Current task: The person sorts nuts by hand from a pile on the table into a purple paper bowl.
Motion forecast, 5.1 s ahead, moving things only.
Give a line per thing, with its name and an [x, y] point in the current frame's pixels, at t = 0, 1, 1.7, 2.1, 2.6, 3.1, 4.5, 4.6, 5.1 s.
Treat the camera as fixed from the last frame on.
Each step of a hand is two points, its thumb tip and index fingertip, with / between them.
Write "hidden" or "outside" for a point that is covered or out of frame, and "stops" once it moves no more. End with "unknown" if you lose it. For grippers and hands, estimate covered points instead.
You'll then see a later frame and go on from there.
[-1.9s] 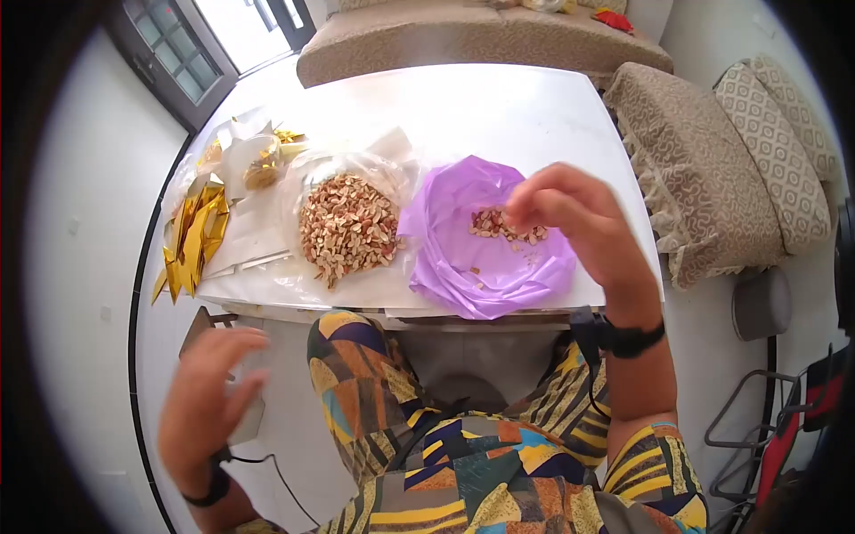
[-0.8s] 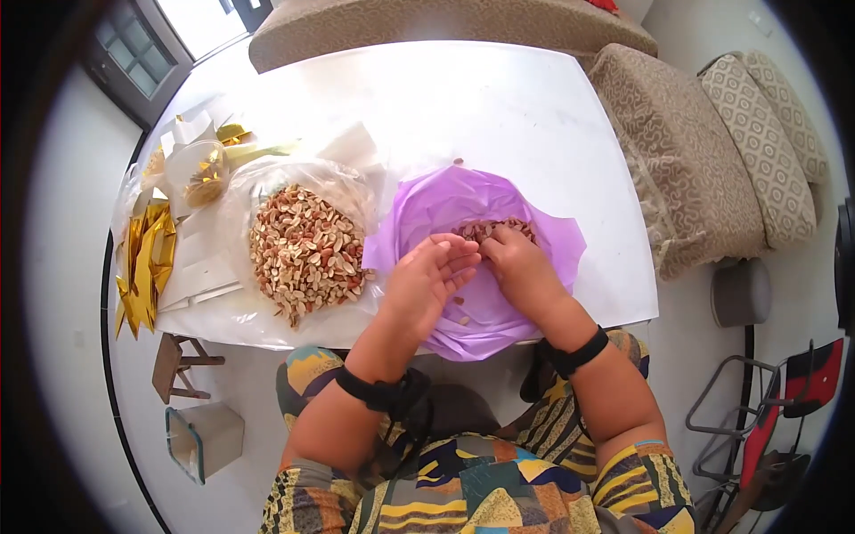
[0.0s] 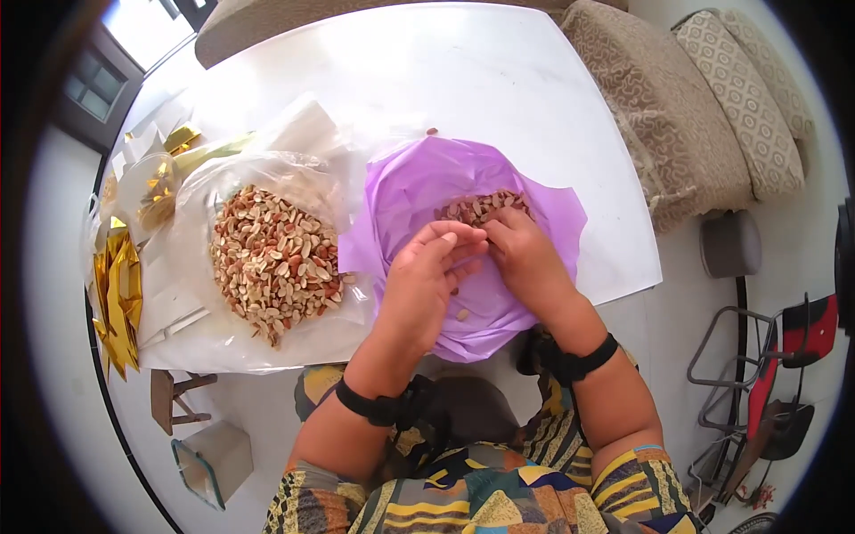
left hand: [451, 237]/[470, 231] [471, 225]/[483, 217] [425, 208]/[460, 199] [424, 225]/[442, 222] [419, 206]/[436, 204] [420, 215]/[433, 213] [446, 197]/[459, 184] [448, 195]/[463, 185] [455, 197]/[477, 189]
right hand: [494, 244]/[490, 237] [510, 251]/[502, 234] [462, 234]/[461, 225] [464, 226]/[458, 217] [447, 231]/[441, 225] [451, 229]/[443, 224] [509, 213]/[503, 197] [508, 213]/[504, 203] [488, 204]/[483, 194]

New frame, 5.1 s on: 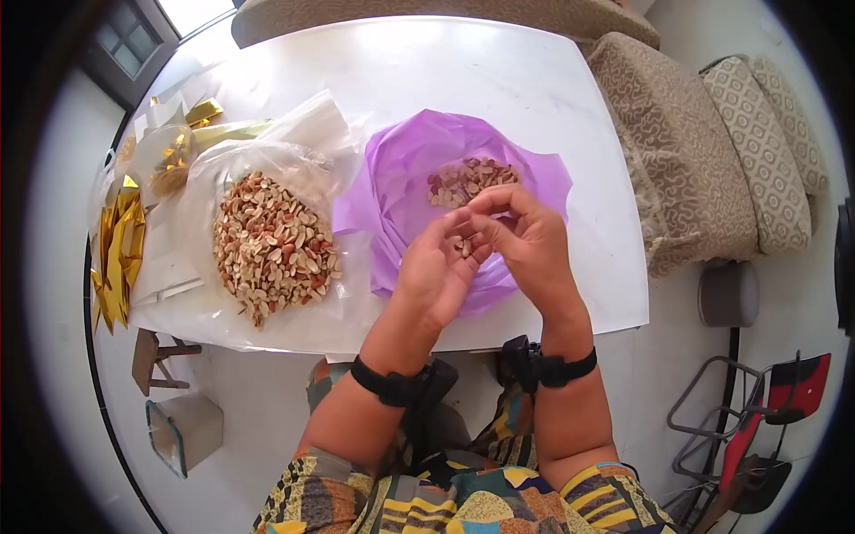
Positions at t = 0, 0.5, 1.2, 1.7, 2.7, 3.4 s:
handful of shelled peanuts: [461, 246] [415, 262] [421, 252] [426, 240] [425, 240] [419, 240]
left hand: [449, 212]/[472, 207] [406, 233]/[422, 227] [412, 226]/[428, 214] [412, 215]/[433, 208] [410, 214]/[432, 204] [407, 217]/[422, 214]
right hand: [478, 223]/[475, 213] [491, 257]/[491, 247] [475, 225]/[473, 222] [476, 200]/[475, 188] [440, 208]/[436, 196] [467, 230]/[462, 218]

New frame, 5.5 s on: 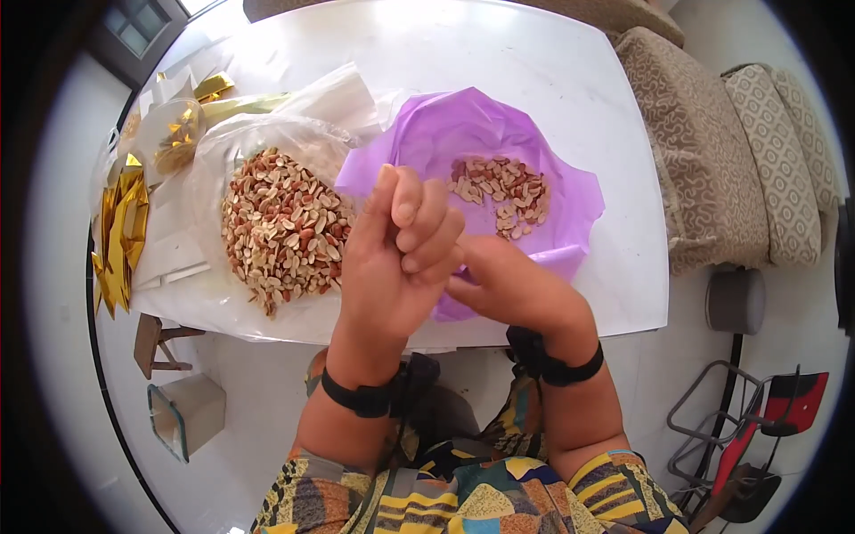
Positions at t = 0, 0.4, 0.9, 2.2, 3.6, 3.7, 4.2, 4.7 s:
handful of shelled peanuts: hidden [450, 240] [462, 241] [456, 235] [458, 237] [458, 237] [465, 239] [472, 244]
left hand: [384, 167]/[396, 215] [444, 191]/[461, 204] [453, 210]/[465, 209] [445, 210]/[461, 207] [447, 210]/[465, 209] [447, 211]/[465, 209] [455, 214]/[474, 209] [457, 206]/[479, 202]
right hand: [444, 277]/[434, 259] [497, 218]/[486, 205] [505, 223]/[504, 213] [512, 239]/[509, 222] [508, 235]/[503, 220] [508, 237]/[504, 224] [513, 217]/[509, 210] [480, 227]/[481, 215]

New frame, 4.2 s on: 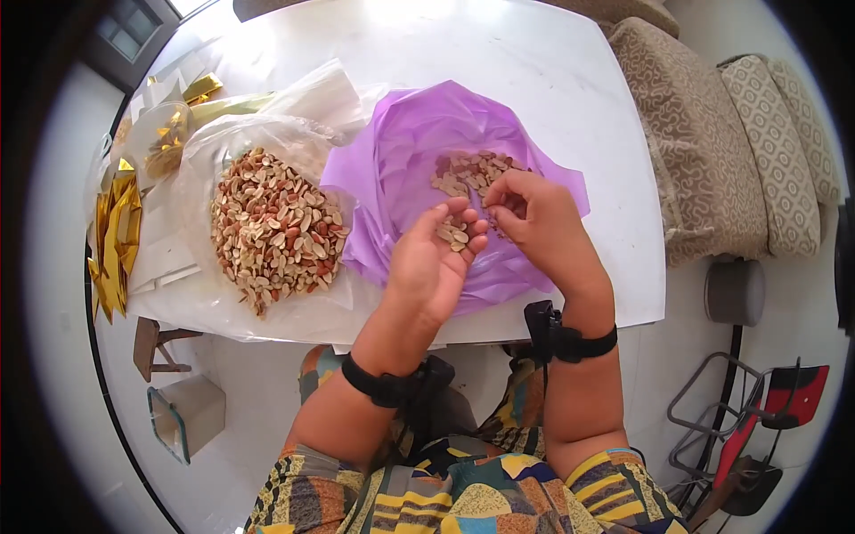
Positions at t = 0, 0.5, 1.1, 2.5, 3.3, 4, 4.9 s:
handful of shelled peanuts: [453, 234] [460, 239] [454, 233] [455, 236] [459, 235] [435, 239] [442, 238]
left hand: [441, 208]/[461, 202] [443, 200]/[466, 195] [440, 206]/[459, 205] [443, 208]/[463, 206] [443, 206]/[466, 201] [422, 212]/[439, 209] [432, 208]/[447, 212]
right hand: [501, 209]/[497, 203] [465, 221]/[465, 208] [507, 238]/[505, 218] [512, 233]/[512, 219] [485, 218]/[485, 208] [491, 226]/[486, 211] [507, 213]/[506, 199]

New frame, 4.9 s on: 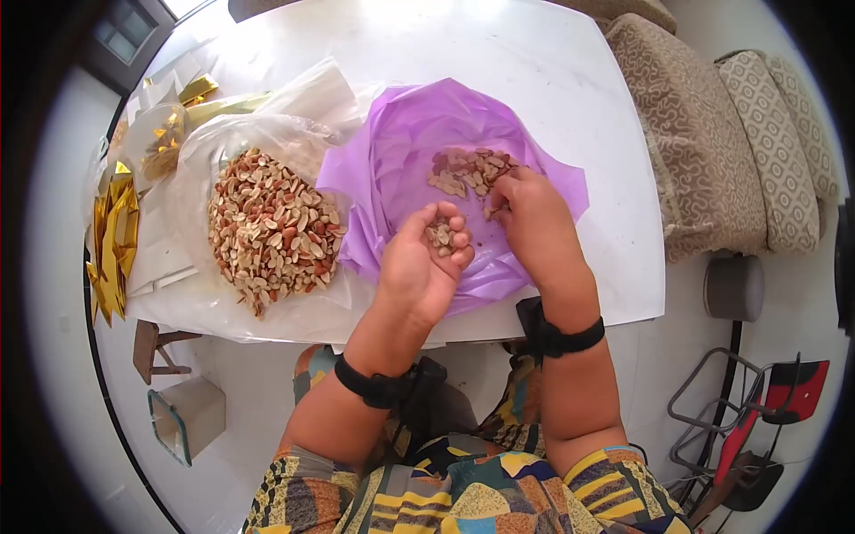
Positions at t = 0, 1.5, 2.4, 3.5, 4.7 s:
right hand: [505, 210]/[504, 196] [505, 192]/[505, 179] [499, 197]/[500, 188] [495, 202]/[489, 191] [493, 217]/[488, 204]

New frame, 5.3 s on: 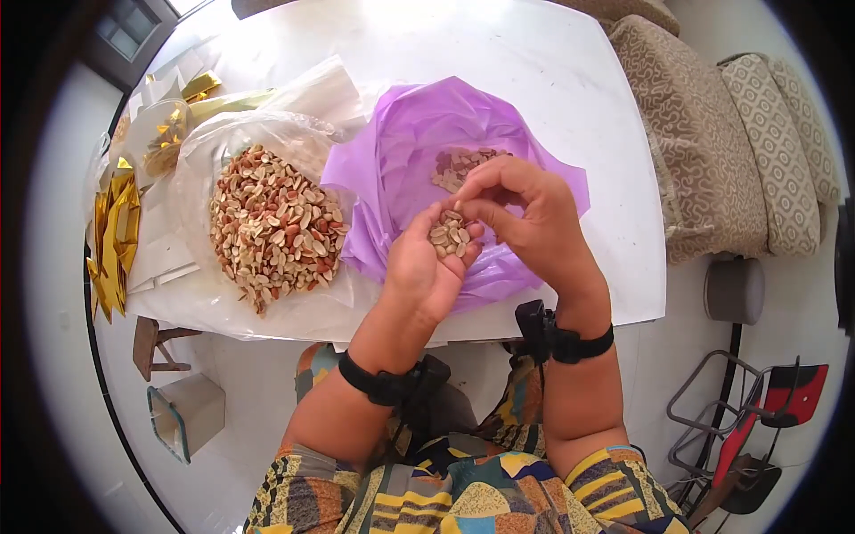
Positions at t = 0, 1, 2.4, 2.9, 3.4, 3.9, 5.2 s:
handful of shelled peanuts: [449, 234] [429, 235] [450, 236] [440, 238] [442, 239] [451, 237] [426, 233]
left hand: [434, 202]/[459, 200] [420, 204]/[433, 208] [437, 205]/[462, 206] [437, 203]/[449, 212] [435, 203]/[449, 211] [441, 204]/[463, 206] [411, 200]/[426, 204]
right hand: [472, 205]/[470, 193] [515, 207]/[512, 194] [495, 204]/[496, 190] [503, 232]/[502, 221] [503, 227]/[499, 219] [485, 209]/[483, 200] [518, 213]/[519, 194]

